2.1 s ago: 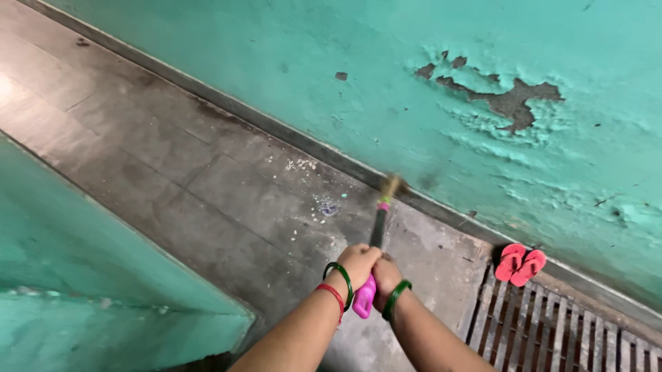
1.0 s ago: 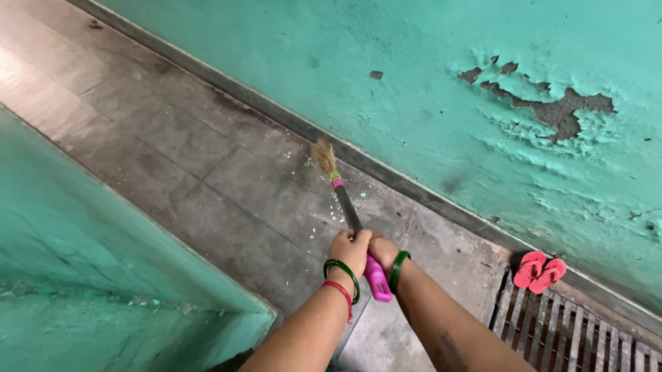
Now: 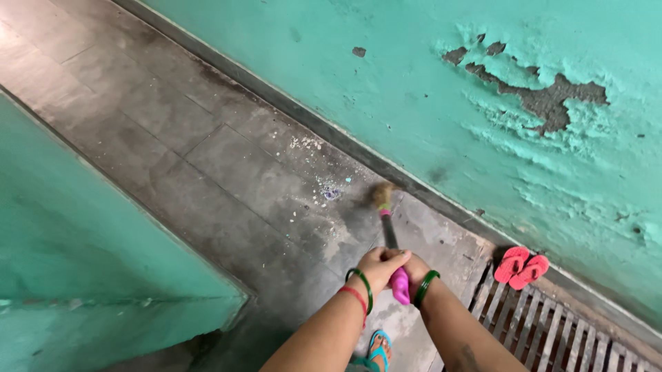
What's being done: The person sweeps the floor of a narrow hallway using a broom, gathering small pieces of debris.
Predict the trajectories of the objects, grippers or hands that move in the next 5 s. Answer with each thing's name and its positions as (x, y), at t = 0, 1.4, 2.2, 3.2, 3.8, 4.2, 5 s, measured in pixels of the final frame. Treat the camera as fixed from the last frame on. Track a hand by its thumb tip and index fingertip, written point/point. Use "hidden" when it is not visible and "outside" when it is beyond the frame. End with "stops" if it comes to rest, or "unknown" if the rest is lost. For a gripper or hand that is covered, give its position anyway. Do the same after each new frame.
grass broom with pink handle: (390, 236) (400, 257) (376, 307) (314, 336) (334, 304) (365, 275) (405, 206)
left hand: (407, 253)/(400, 256) (413, 269)/(413, 282) (376, 328)/(384, 337) (321, 357)/(328, 360) (350, 316)/(344, 322) (387, 290)/(378, 298) (413, 219)/(414, 229)
right hand: (383, 251)/(377, 259) (404, 278)/(401, 292) (376, 335)/(369, 345) (317, 363)/(307, 371) (344, 320)/(341, 331) (364, 287)/(356, 297) (403, 229)/(397, 234)

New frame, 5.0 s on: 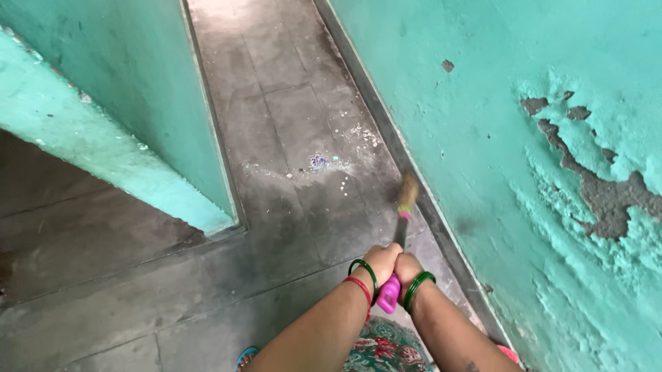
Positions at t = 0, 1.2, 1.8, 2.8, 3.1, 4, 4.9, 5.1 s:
grass broom with pink handle: (400, 234) (345, 156) (359, 130) (349, 145) (350, 169) (341, 206) (354, 234) (341, 230)
small purple and white wrapper scrap: (319, 161) (319, 161) (319, 161) (319, 161) (319, 161) (278, 159) (253, 164) (253, 164)
left hand: (398, 248)/(395, 261) (350, 165)/(339, 178) (366, 131)/(358, 144) (362, 156)/(352, 160) (367, 174)/(362, 185) (358, 222)/(354, 226) (358, 249)/(362, 253) (360, 239)/(363, 247)
right hand: (384, 252)/(377, 253) (335, 171)/(323, 172) (360, 144)/(350, 144) (354, 174)/(345, 178) (359, 189)/(352, 196) (355, 226)/(345, 232) (353, 257)/(342, 265) (352, 244)/(346, 256)

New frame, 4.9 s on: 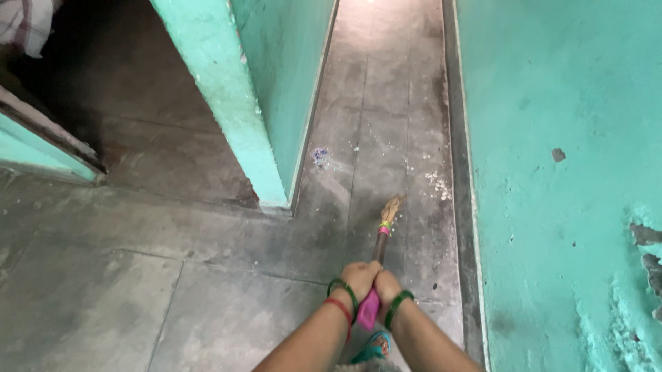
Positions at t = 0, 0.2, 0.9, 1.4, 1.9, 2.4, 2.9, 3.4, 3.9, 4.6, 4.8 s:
grass broom with pink handle: (380, 251) (370, 242) (404, 200) (428, 230) (420, 274) (437, 233) (444, 225) (427, 244) (445, 206) (409, 153) (405, 146)
small purple and white wrapper scrap: (320, 156) (320, 156) (320, 156) (320, 156) (320, 156) (320, 156) (320, 156) (320, 156) (320, 156) (320, 156) (330, 143)
left hand: (377, 266)/(379, 272) (384, 257)/(382, 268) (464, 199)/(449, 206) (465, 221)/(464, 221) (450, 260)/(436, 260) (408, 271)/(402, 267) (424, 275)/(420, 272) (441, 254)/(441, 256) (419, 239)/(420, 242) (408, 176)/(408, 180) (415, 156)/(414, 159)
right hand: (369, 271)/(355, 273) (374, 260)/(363, 268) (436, 204)/(428, 213) (472, 250)/(458, 249) (477, 288)/(457, 269) (475, 269)/(462, 242) (464, 250)/(461, 246) (461, 260)/(450, 248) (493, 225)/(476, 214) (442, 168)/(428, 160) (437, 166)/(427, 157)

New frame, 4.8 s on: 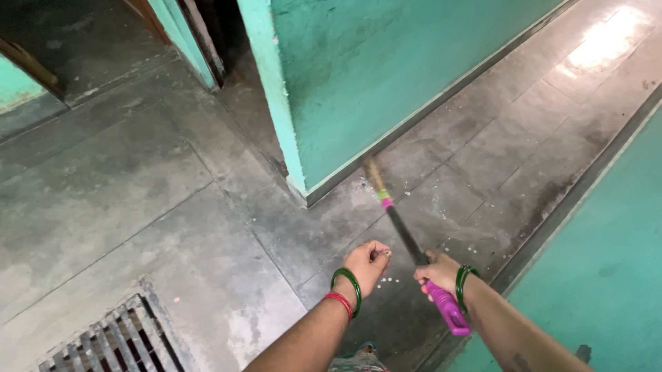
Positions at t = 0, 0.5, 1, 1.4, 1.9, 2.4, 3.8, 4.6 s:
grass broom with pink handle: (407, 238) (424, 234) (408, 259) (409, 249) (431, 284) (427, 298) (426, 245) (420, 240)
small purple and white wrapper scrap: (378, 186) (416, 179) (455, 182) stops
left hand: (389, 252)/(389, 254) (393, 243)/(392, 245) (392, 233)/(391, 235) (381, 242)/(380, 244) (380, 257)/(380, 259) (411, 259)/(412, 259) (412, 186)/(412, 189) (405, 181)/(404, 185)
right hand: (419, 278)/(422, 263) (422, 258)/(425, 258) (421, 293)/(427, 282) (408, 289)/(416, 281) (420, 316)/(428, 314) (424, 332)/(426, 331) (408, 240)/(406, 243) (394, 240)/(393, 240)

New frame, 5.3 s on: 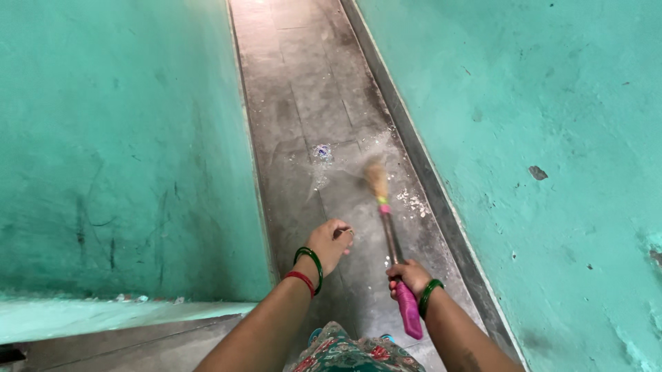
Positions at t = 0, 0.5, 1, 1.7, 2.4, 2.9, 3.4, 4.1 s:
grass broom with pink handle: (392, 240) (388, 238) (396, 223) (420, 196) (402, 212) (375, 228) (374, 230) (403, 179)
left hand: (350, 233)/(350, 233) (348, 242)/(347, 242) (353, 232)/(351, 233) (372, 224)/(369, 224) (375, 222)/(371, 223) (360, 230)/(358, 230) (347, 236)/(345, 237) (364, 184)/(362, 185)
right hand: (389, 273)/(393, 266) (395, 265)/(397, 266) (385, 211)/(385, 213) (422, 224)/(426, 219) (418, 240)/(420, 236) (387, 258)/(389, 252) (387, 251)/(390, 248) (440, 196)/(428, 183)

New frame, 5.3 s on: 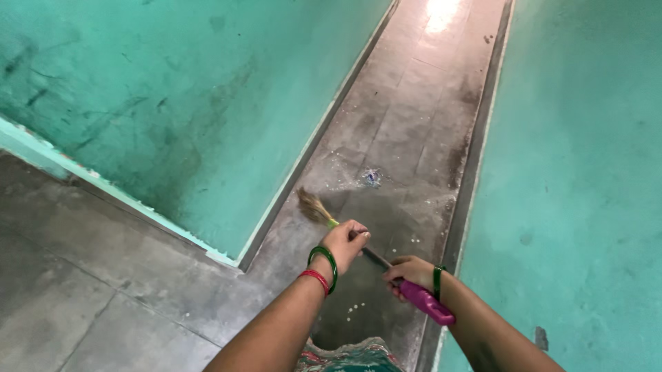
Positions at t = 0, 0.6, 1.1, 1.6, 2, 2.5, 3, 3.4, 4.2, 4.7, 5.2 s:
grass broom with pink handle: (372, 255) (399, 198) (409, 158) (383, 177) (407, 137) (395, 149) (375, 151) (383, 157) (419, 199) (404, 224) (422, 206)
left hand: (369, 235)/(367, 234) (346, 206)/(345, 208) (354, 165)/(350, 166) (300, 155)/(298, 159) (315, 158)/(313, 163) (319, 153)/(318, 157) (339, 156)/(333, 158) (339, 160)/(329, 157) (370, 173)/(366, 172) (373, 200)/(370, 198) (408, 211)/(403, 206)
right hand: (385, 276)/(386, 275) (435, 236)/(429, 207) (469, 165)/(456, 152) (430, 171)/(427, 170) (440, 150)/(437, 148) (435, 152)/(429, 143) (394, 166)/(394, 169) (383, 178)/(387, 184) (424, 230)/(429, 231) (412, 256)/(416, 254) (423, 219)/(418, 220)

